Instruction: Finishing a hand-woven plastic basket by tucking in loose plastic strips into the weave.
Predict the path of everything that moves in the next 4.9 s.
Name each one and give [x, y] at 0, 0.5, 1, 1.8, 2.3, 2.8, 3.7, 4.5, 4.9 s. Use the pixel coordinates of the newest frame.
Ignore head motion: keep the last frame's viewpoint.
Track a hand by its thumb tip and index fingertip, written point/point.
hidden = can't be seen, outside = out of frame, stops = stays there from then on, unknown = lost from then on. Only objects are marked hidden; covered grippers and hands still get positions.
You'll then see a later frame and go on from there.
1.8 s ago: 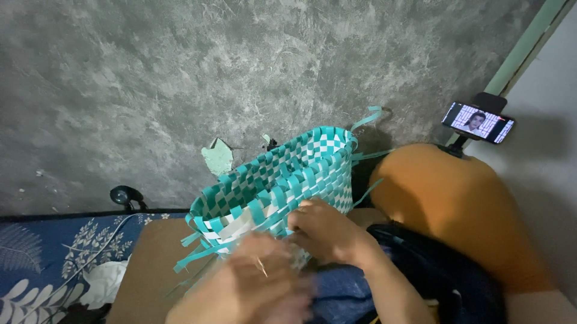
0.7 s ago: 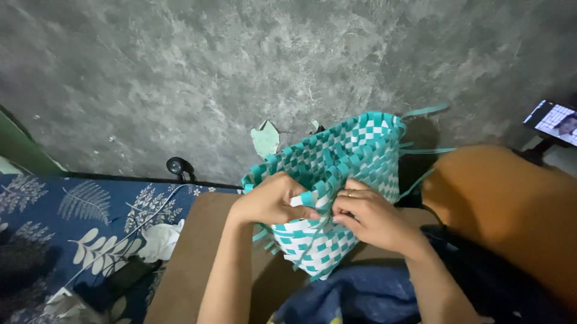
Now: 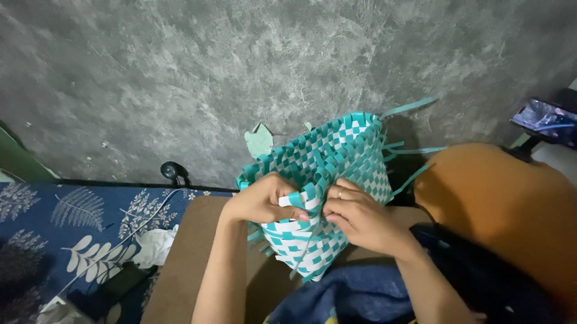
teal and white woven basket: [317, 191] [312, 188] [309, 185] [277, 202] [278, 202] [281, 198] [271, 200] [267, 191] [260, 182]
long teal plastic strip: hidden hidden hidden hidden hidden hidden hidden [385, 170] [430, 181]
left hand: [308, 216]/[272, 213] [304, 198]/[264, 203] [290, 206]/[277, 203] [243, 230]/[240, 220] [247, 232]/[248, 222] [235, 210]/[234, 177] [319, 214]/[318, 182] [293, 194]/[288, 179] [282, 194]/[276, 181]
right hand: [324, 214]/[334, 222] [330, 215]/[331, 211] [337, 210]/[344, 201] [346, 186]/[365, 149] [354, 170]/[373, 139] [375, 153]/[371, 140] [383, 149]/[374, 155] [389, 171]/[387, 170] [464, 182]/[466, 184]

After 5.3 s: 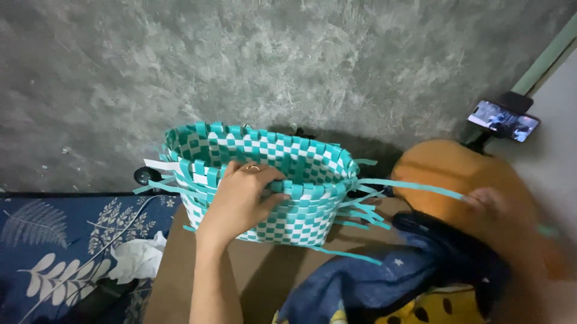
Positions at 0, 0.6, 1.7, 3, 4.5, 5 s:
long teal plastic strip: [433, 190] hidden [371, 158] [409, 140] [433, 190] [451, 208]
left hand: [285, 197]/[281, 181] [300, 199]/[299, 182] [320, 184]/[325, 159] [313, 170]/[311, 147] [306, 228]/[300, 159] [313, 214]/[298, 166]
right hand: [457, 173]/[458, 174] [374, 187]/[374, 152] [373, 161]/[363, 154] [418, 145]/[410, 129] [373, 163]/[362, 165] [368, 168]/[357, 171]

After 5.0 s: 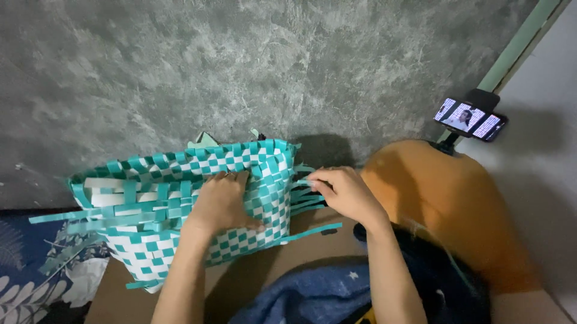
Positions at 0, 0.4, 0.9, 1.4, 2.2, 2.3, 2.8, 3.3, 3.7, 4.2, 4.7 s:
long teal plastic strip: [401, 219] [394, 226] [391, 221] [389, 225] [392, 232] [392, 232] [393, 234] [389, 233] [389, 209] [391, 202] [391, 207]
left hand: [260, 231]/[245, 179] [269, 221]/[242, 166] [264, 212]/[245, 181] [268, 215]/[245, 178] [267, 219]/[243, 176] [267, 220]/[243, 176] [268, 221]/[247, 175] [268, 220]/[246, 174] [267, 218]/[248, 174] stops
right hand: [315, 179]/[305, 182] [316, 176]/[312, 188] [312, 190]/[314, 204] [294, 193]/[295, 206] [289, 198]/[292, 211] [290, 199]/[292, 212] [293, 200]/[293, 212] [292, 196]/[291, 206] [292, 199]/[289, 209] [292, 199]/[287, 206] [299, 195]/[301, 205]

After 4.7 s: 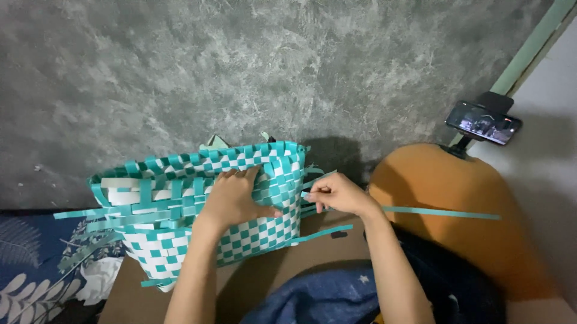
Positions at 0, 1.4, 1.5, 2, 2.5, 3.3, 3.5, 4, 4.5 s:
long teal plastic strip: [401, 210] [399, 224] [399, 224] [397, 212] [408, 212] [410, 227] [409, 232] stops
left hand: [279, 215]/[257, 170] [279, 240]/[257, 169] [279, 240]/[257, 169] [280, 240]/[259, 171] [279, 240]/[259, 169] [288, 237]/[266, 168] stops
right hand: [308, 195]/[310, 206] [303, 198]/[304, 209] [303, 198]/[304, 209] [298, 202]/[300, 208] [311, 196]/[320, 210] [314, 194]/[310, 205] [315, 194]/[306, 201] [313, 193]/[306, 202] [310, 196]/[308, 206]

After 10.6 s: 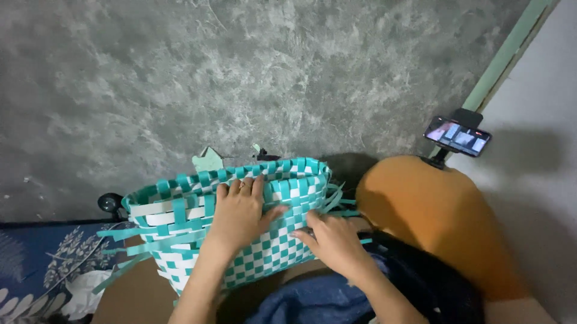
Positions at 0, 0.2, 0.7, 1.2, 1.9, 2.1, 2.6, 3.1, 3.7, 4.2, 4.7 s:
left hand: [285, 208]/[258, 178] [291, 223]/[272, 168] [290, 214]/[276, 170] [284, 247]/[284, 179] [290, 247]/[283, 187] [290, 245]/[283, 189] [290, 243]/[279, 197] [290, 243]/[280, 195] [292, 244]/[281, 190] [294, 243]/[280, 185] [294, 243]/[283, 182]
right hand: [294, 234]/[313, 225] [310, 227]/[316, 230] [289, 262]/[277, 247] [294, 244]/[300, 246] [323, 218]/[328, 223] [321, 214]/[327, 220] [318, 212]/[323, 217] [316, 211]/[318, 217] [310, 210]/[315, 221] [313, 212]/[318, 217] [319, 214]/[325, 218]

